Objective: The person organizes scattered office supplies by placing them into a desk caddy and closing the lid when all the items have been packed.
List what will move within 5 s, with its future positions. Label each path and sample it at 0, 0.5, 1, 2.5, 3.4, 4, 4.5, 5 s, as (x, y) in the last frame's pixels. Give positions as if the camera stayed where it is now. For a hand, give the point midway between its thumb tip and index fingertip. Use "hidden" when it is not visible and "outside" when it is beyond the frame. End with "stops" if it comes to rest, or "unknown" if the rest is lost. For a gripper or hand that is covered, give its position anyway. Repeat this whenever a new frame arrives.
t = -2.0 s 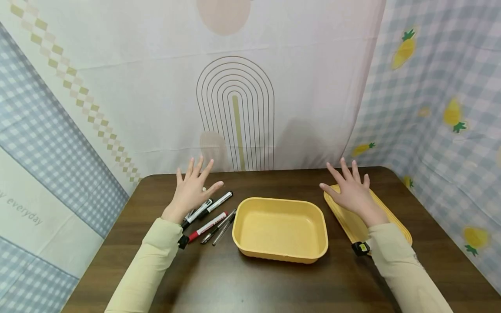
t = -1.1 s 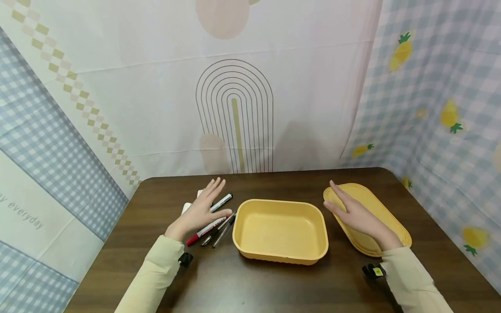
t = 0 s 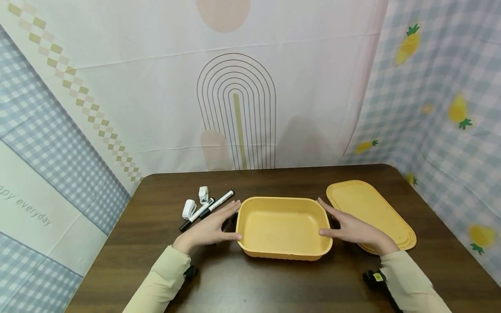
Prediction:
small white stapler: (189, 209) (189, 209) (189, 209) (189, 209) (191, 207) (188, 204) (179, 186) (174, 174)
left hand: (243, 219) (243, 220) (240, 217) (194, 199) (194, 205) (190, 201) (180, 183) (177, 170)

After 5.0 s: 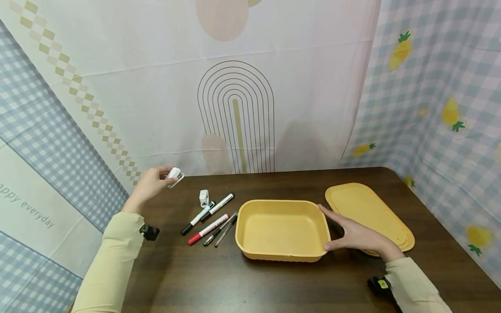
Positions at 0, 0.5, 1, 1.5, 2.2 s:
small white stapler: (175, 177) (187, 170) (208, 160) (225, 156) (243, 147)
left hand: (178, 173) (191, 167) (212, 158) (231, 152) (247, 145)

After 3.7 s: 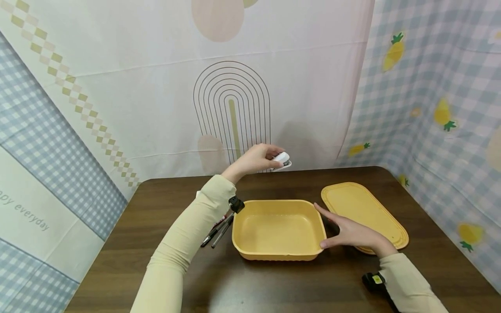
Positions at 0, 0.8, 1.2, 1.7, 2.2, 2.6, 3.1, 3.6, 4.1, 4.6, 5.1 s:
small white stapler: hidden (293, 185) (297, 192) (298, 203) (299, 210) (299, 216) (300, 220) stops

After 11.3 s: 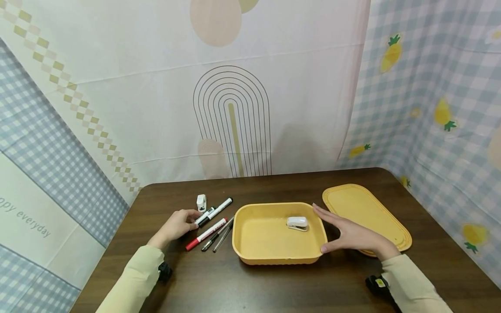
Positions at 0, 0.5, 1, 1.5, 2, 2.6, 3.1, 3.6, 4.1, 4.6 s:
white marker with black cap: (196, 222) (196, 219) (195, 212) (194, 201) (191, 184) (188, 173) (206, 166) (232, 162) (249, 162) (257, 173)
left hand: (202, 220) (202, 217) (200, 210) (198, 199) (194, 183) (191, 172) (209, 166) (234, 161) (249, 162) (258, 170)

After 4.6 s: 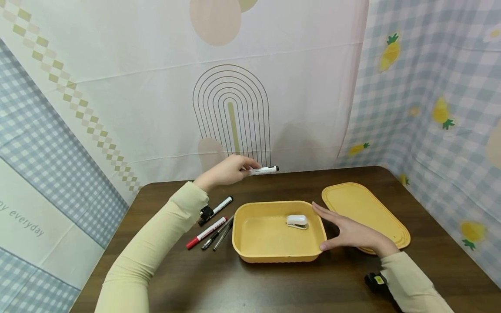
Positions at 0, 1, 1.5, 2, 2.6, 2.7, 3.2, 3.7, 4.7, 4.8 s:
white marker with black cap: (257, 171) (275, 187) (281, 198) (277, 206) (276, 210) (276, 212) (278, 216) (279, 220) (273, 237) (273, 237)
left hand: (258, 169) (276, 191) (282, 202) (285, 208) (287, 214) (287, 215) stops

